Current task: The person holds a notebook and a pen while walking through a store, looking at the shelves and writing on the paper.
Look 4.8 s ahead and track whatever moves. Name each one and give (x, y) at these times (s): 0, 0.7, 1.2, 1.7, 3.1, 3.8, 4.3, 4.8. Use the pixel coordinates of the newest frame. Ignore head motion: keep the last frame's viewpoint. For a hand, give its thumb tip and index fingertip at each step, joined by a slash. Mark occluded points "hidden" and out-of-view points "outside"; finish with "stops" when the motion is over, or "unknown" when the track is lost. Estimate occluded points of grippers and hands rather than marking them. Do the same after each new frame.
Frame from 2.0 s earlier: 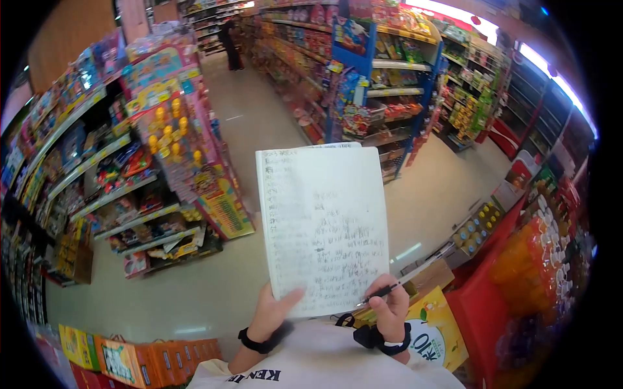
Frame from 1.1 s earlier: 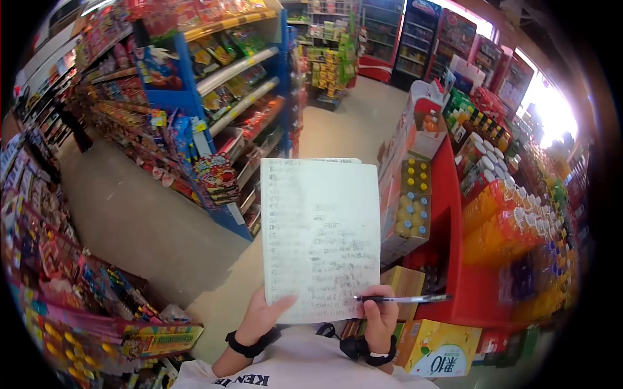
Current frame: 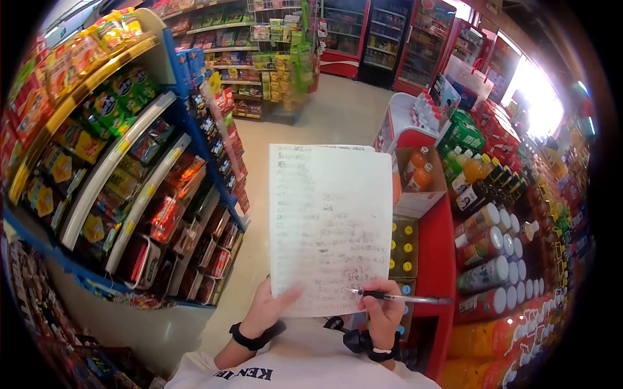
white notebook with handwriting: (331, 230) (295, 94) (289, 59) (271, 53) (236, 53) stops
black and clear pen: (401, 297) (339, 118) (330, 66) (306, 52) (268, 43) stops
left hand: (298, 290)/(300, 270) (274, 117)/(276, 116) (283, 75)/(281, 76) (270, 65)/(267, 66) (241, 62)/(238, 65) stops
right hand: (366, 297)/(370, 289) (312, 123)/(314, 120) (314, 73)/(314, 70) (294, 58)/(294, 58) (261, 49)/(260, 49) stops

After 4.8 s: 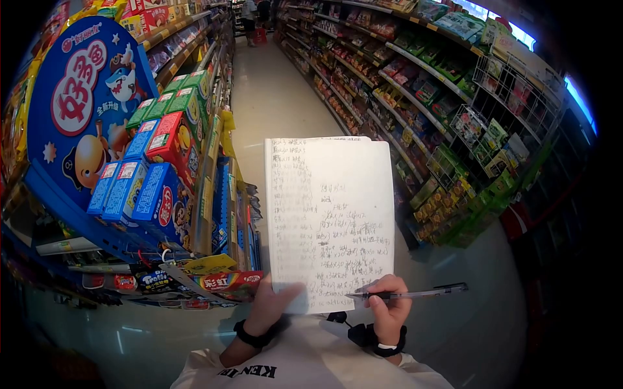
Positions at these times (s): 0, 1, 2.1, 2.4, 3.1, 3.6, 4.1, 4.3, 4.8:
white notebook with handwriting: (331, 225) (331, 225) (328, 222) (325, 221) (319, 217) (317, 217) (320, 223) (319, 225) (327, 226)
black and clear pen: (408, 292) (409, 292) (406, 296) (403, 299) (404, 291) (403, 292) (404, 298) (403, 301) (409, 306)

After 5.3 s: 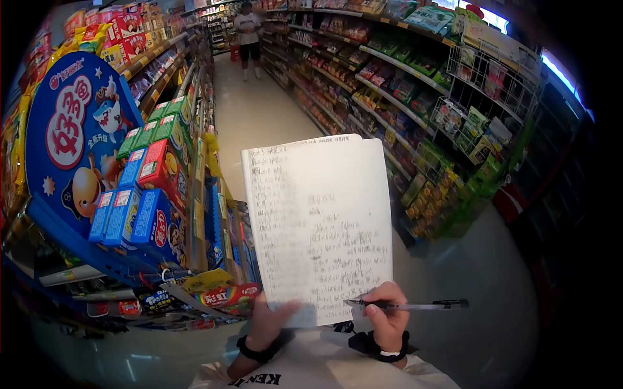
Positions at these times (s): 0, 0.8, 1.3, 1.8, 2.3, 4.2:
black and clear pen: (408, 304) (409, 315) (411, 302) (410, 298) (407, 294) (391, 299)
right hand: (367, 308)/(369, 302) (369, 310)/(372, 304) (370, 307)/(372, 303) (370, 304)/(370, 302) (367, 302)/(368, 300) (350, 296)/(356, 289)

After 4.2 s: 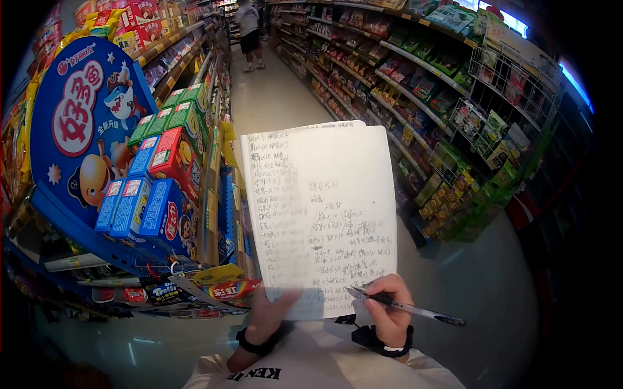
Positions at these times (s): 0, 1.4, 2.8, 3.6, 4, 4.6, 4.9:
white notebook with handwriting: hidden (316, 222) (395, 145) (319, 58) (317, 38) (294, 27) (290, 27)
black and clear pen: (407, 306) (406, 293) (462, 183) (354, 60) (346, 39) (315, 26) (308, 25)
right hand: (366, 301)/(373, 294) (363, 303)/(367, 296) (446, 181)/(442, 176) (345, 59)/(345, 62) (340, 39)/(340, 41) (309, 27)/(309, 28) (303, 26)/(303, 27)

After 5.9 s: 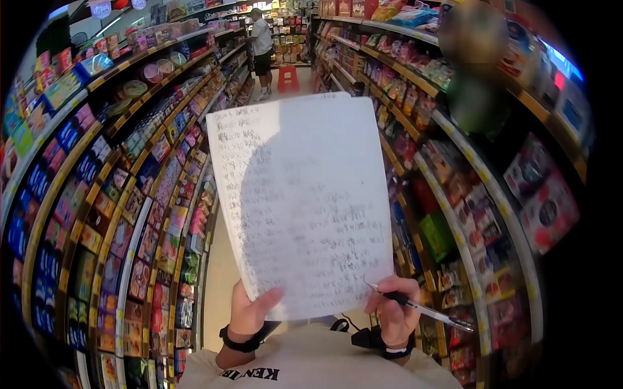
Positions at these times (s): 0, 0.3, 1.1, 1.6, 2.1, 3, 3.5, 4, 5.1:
white notebook with handwriting: (305, 204) (308, 115) (295, 53) (300, 43) (302, 38) (299, 37) (301, 36) (295, 30) (299, 26)
black and clear pen: (420, 306) (376, 145) (322, 56) (320, 43) (318, 39) (310, 34) (309, 33) (304, 28) (304, 25)
left hand: (279, 290)/(275, 265) (294, 151)/(291, 144) (288, 62)/(287, 63) (295, 48)/(293, 49) (298, 43)/(296, 43) (295, 38)/(295, 39) (297, 37)/(297, 38) (292, 31)/(292, 32) (297, 27)/(297, 28)
right hand: (390, 304)/(385, 288) (360, 144)/(356, 142) (315, 58)/(313, 58) (315, 45)/(313, 45) (314, 40)/(313, 41) (305, 36)/(305, 35) (306, 34)/(305, 34) (302, 29)/(302, 29) (304, 25)/(304, 26)

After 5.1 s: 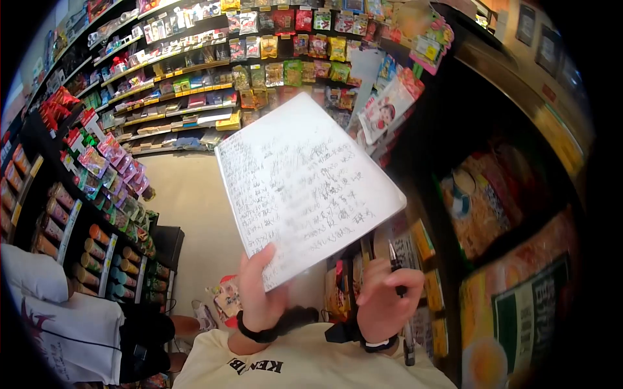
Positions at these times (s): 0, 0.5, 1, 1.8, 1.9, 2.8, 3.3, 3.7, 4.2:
white notebook with handwriting: (302, 187) (275, 104) (249, 70) (252, 57) (251, 55) (253, 51) (256, 48) (255, 39) (252, 35)
black and clear pen: (402, 297) (343, 150) (278, 75) (301, 56) (300, 54) (287, 54) (269, 52) (261, 47) (265, 41)
left hand: (264, 244)/(276, 230) (260, 131)/(264, 126) (236, 83)/(239, 83) (240, 63)/(239, 64) (239, 61)/(237, 63) (239, 58)/(240, 59) (242, 58)/(245, 57) (242, 50)/(245, 47) (241, 44)/(244, 40)
right hand: (411, 301)/(390, 281) (361, 159)/(335, 146) (283, 73)/(279, 75) (300, 55)/(306, 54) (298, 54)/(304, 54) (285, 52)/(290, 53) (267, 53)/(270, 52) (259, 48)/(261, 46) (261, 43)/(266, 39)

